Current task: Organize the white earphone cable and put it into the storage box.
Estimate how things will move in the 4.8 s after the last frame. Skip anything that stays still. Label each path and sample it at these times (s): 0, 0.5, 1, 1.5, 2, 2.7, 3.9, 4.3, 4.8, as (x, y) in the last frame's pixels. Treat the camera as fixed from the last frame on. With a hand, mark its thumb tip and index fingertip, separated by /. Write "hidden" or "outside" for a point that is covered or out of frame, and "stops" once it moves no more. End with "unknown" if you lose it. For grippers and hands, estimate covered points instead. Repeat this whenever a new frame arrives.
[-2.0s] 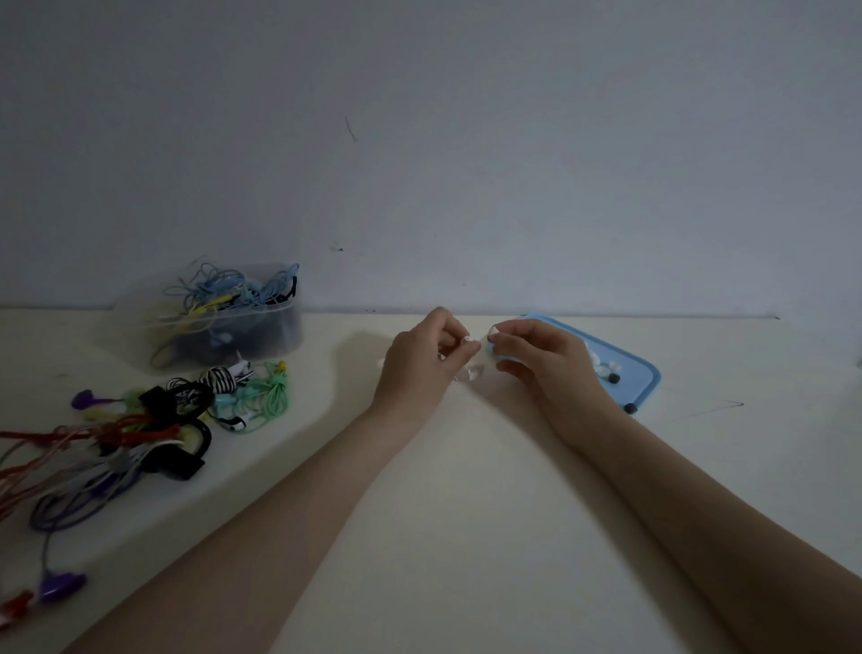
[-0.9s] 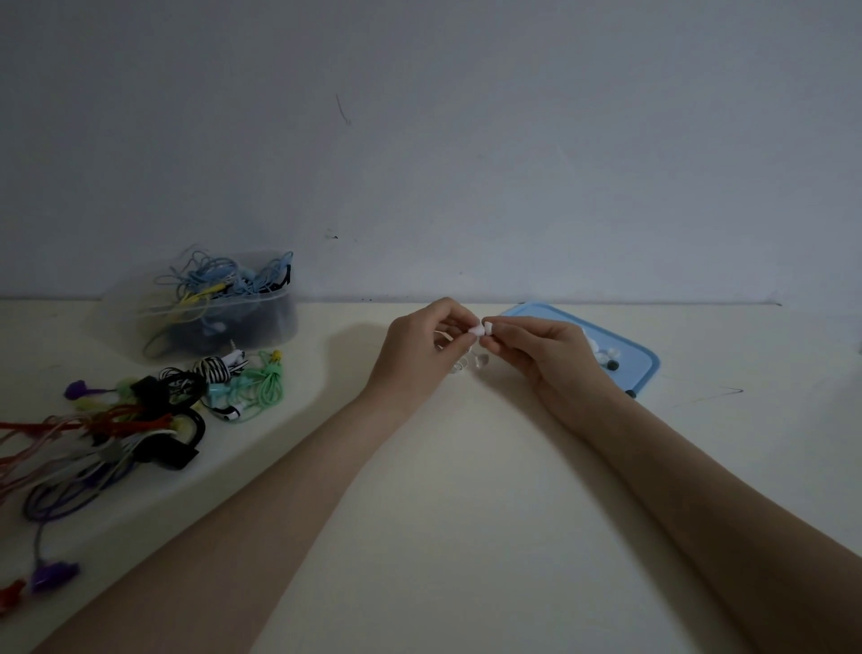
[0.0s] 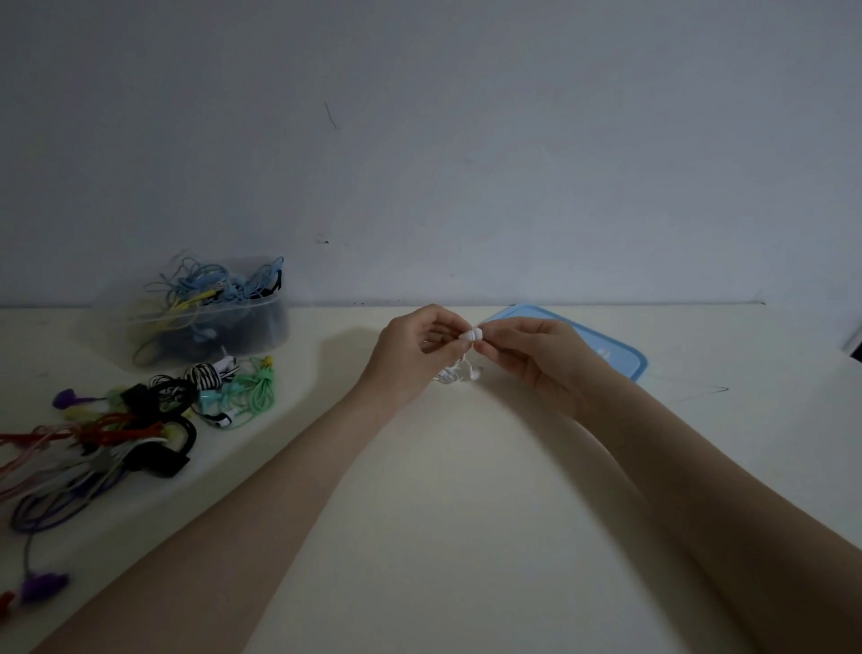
white earphone cable: (455, 369) (453, 371) (459, 367) (476, 372) (454, 357) (438, 337) (452, 336) (452, 336) (400, 282)
white ear tip: hidden hidden hidden hidden hidden (479, 333) (488, 330) (488, 331) (432, 275)
left hand: (475, 341)/(471, 335) (471, 339)/(468, 334) (470, 331)/(479, 310) (479, 355)/(491, 348) (481, 361)/(484, 338) (474, 339)/(470, 332) (485, 336)/(479, 334) (485, 335)/(480, 336) (434, 280)/(426, 279)
right hand: (485, 334)/(473, 332) (479, 333)/(471, 331) (518, 299)/(511, 306) (560, 333)/(545, 338) (500, 329)/(497, 324) (483, 334)/(473, 327) (491, 328)/(477, 330) (492, 331)/(477, 334) (479, 317)/(464, 327)

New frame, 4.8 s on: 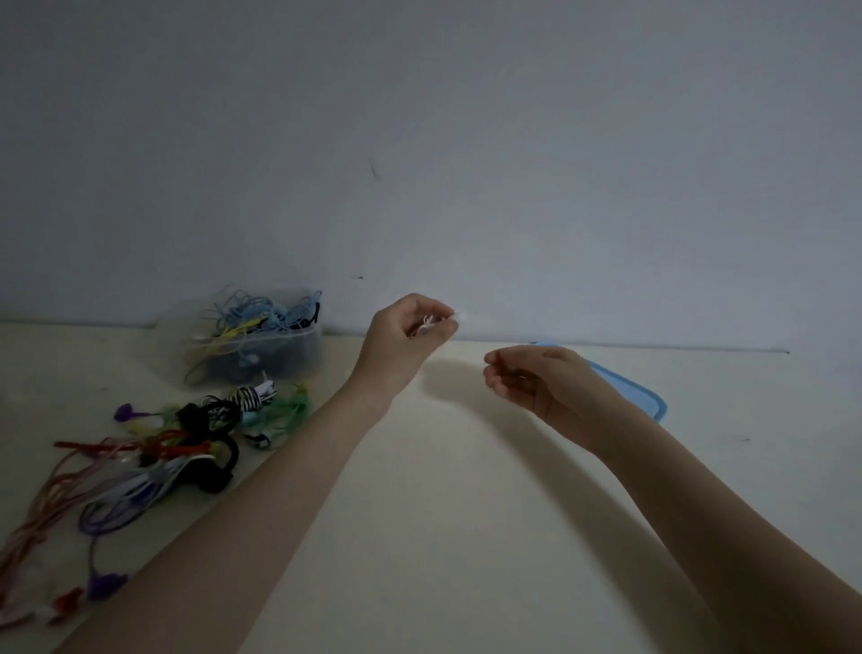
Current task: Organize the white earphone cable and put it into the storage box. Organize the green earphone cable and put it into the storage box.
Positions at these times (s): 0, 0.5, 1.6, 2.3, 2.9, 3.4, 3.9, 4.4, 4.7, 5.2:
white earphone cable: (430, 322) (269, 281) hidden (283, 331) stops
green earphone cable: (282, 414) (282, 414) (371, 352) (502, 380) (485, 393) (459, 400) (464, 398) stops
left hand: (460, 320)/(454, 319) (292, 294)/(293, 272) (372, 306)/(381, 294) (488, 400)/(486, 377) (437, 377)/(458, 361) (447, 401)/(450, 392) (457, 372)/(456, 362) (453, 376)/(463, 363) (466, 380)/(465, 374) (464, 388)/(466, 374)
right hand: (501, 355)/(486, 365) (340, 313)/(329, 319) (400, 325)/(367, 331) (535, 367)/(515, 367) (574, 406)/(569, 396) (464, 400)/(467, 399) (478, 378)/(474, 373) stops

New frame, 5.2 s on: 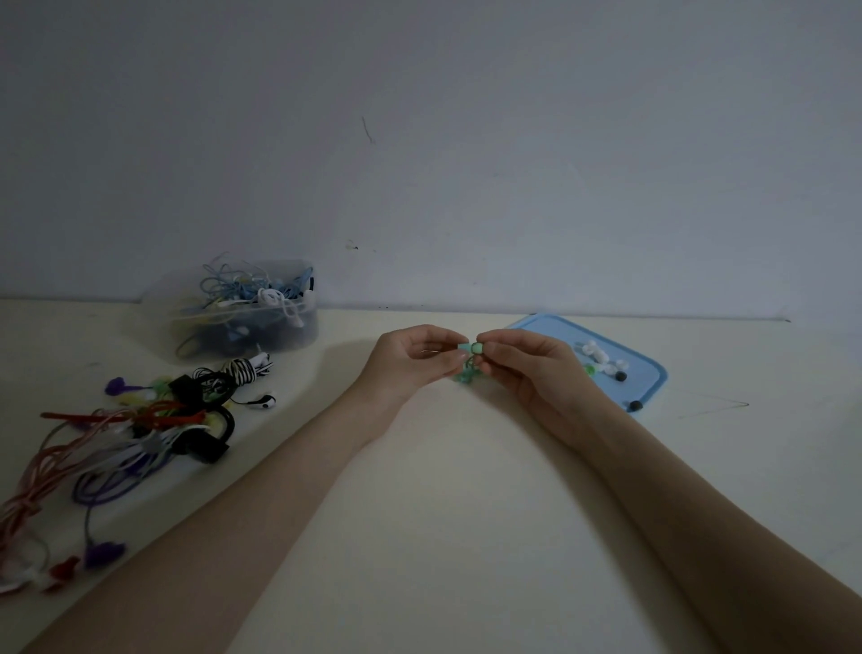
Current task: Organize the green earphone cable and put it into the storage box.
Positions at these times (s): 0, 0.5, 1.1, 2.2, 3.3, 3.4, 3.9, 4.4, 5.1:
right hand: (484, 349)/(478, 341) (486, 352)/(479, 344) (484, 350)/(475, 347) (482, 357)/(475, 359) (485, 359)/(480, 351) (482, 358)/(477, 352) (482, 362)/(474, 356) stops

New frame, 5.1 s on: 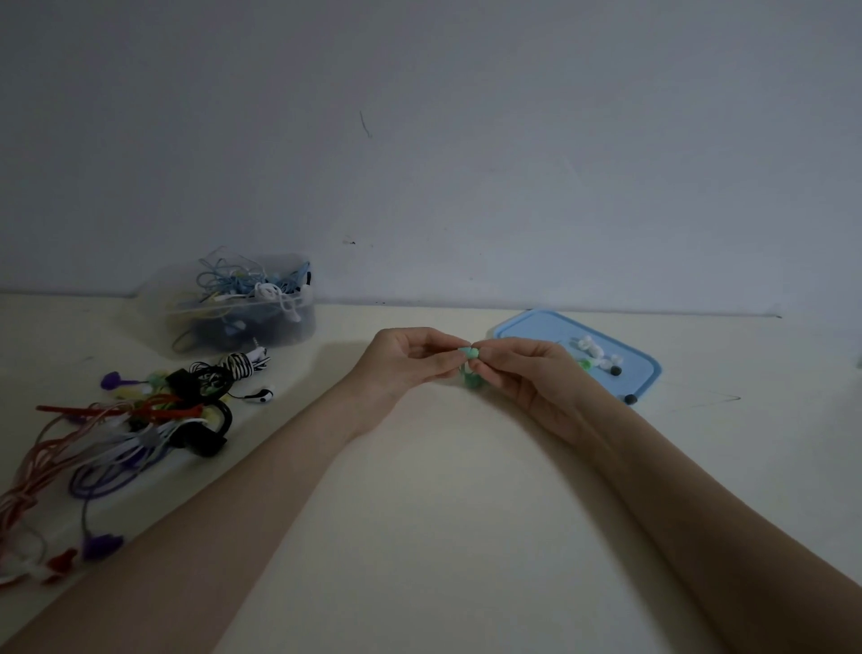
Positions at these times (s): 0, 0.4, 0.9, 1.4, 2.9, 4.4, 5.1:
green earphone cable: (471, 376) (471, 375) (470, 376) (469, 373) (474, 372) (497, 366) (494, 363)
left hand: (463, 357)/(470, 348) (462, 356)/(468, 345) (460, 353)/(464, 343) (457, 348)/(460, 338) (465, 343)/(472, 338) (505, 348)/(505, 342) (491, 351)/(493, 345)
right hand: (481, 354)/(467, 349) (481, 351)/(473, 349) (479, 352)/(473, 345) (481, 349)/(474, 344) (485, 339)/(471, 334) (582, 335)/(574, 335) (572, 343)/(557, 345)

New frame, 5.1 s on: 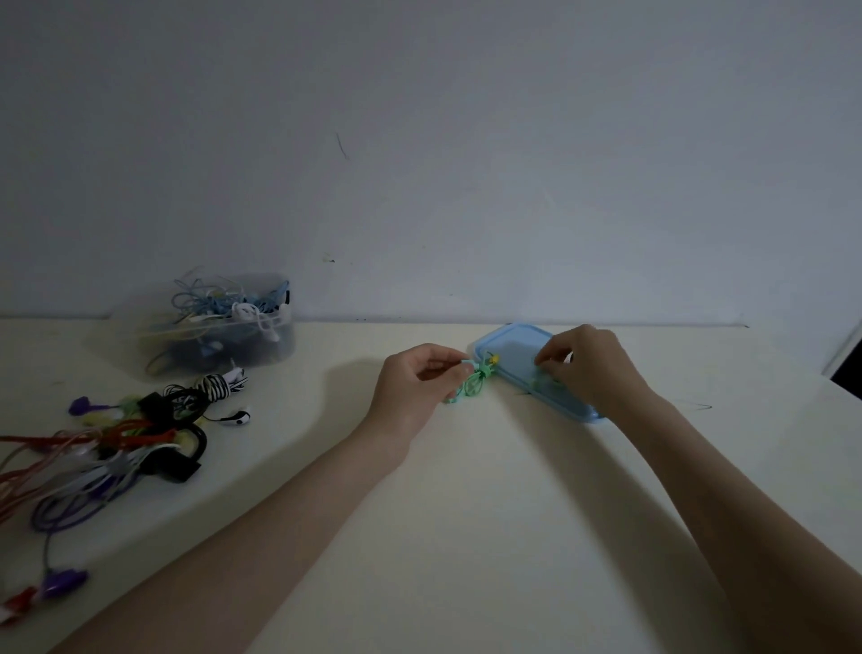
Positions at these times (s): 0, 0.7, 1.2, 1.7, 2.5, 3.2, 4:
green earphone cable: (473, 379) (459, 385) stops
left hand: (469, 366)/(471, 361) (449, 350)/(453, 343) (450, 351)/(453, 346) (455, 355)/(455, 349) (458, 367)/(462, 360) (452, 363)/(452, 355) (450, 364)/(455, 357)
right hand: (549, 357)/(535, 358) (470, 355)/(470, 357) (472, 354)/(460, 348) (472, 353)/(457, 348) (477, 362)/(462, 360) (470, 359)/(463, 354) (467, 364)/(459, 360)

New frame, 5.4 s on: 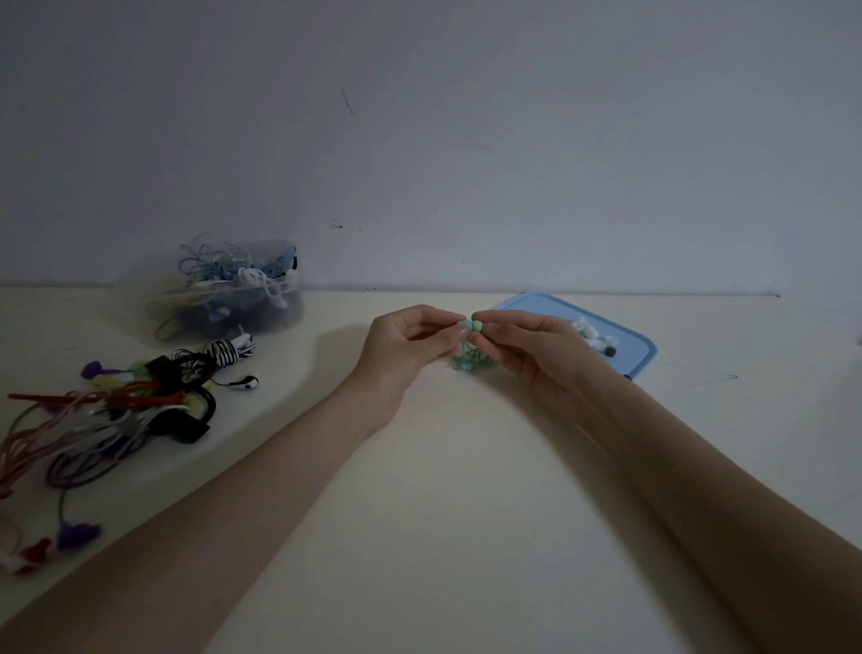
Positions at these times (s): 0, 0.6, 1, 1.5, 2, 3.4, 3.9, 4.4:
green ear tip: (477, 325) (478, 329) (479, 330) (475, 327) (472, 323) hidden (457, 332) hidden
left hand: (464, 332)/(467, 323) (465, 334)/(471, 325) (467, 338)/(474, 326) (464, 331)/(472, 324) (460, 321)/(469, 329) (477, 337)/(474, 332) (445, 327)/(453, 321) (430, 313)/(445, 319)
right hand: (483, 331)/(473, 319) (485, 336)/(479, 323) (487, 341)/(474, 332) (485, 333)/(477, 325) (479, 329)/(471, 323) (569, 332)/(566, 329) (538, 341)/(532, 339) (480, 332)/(485, 335)

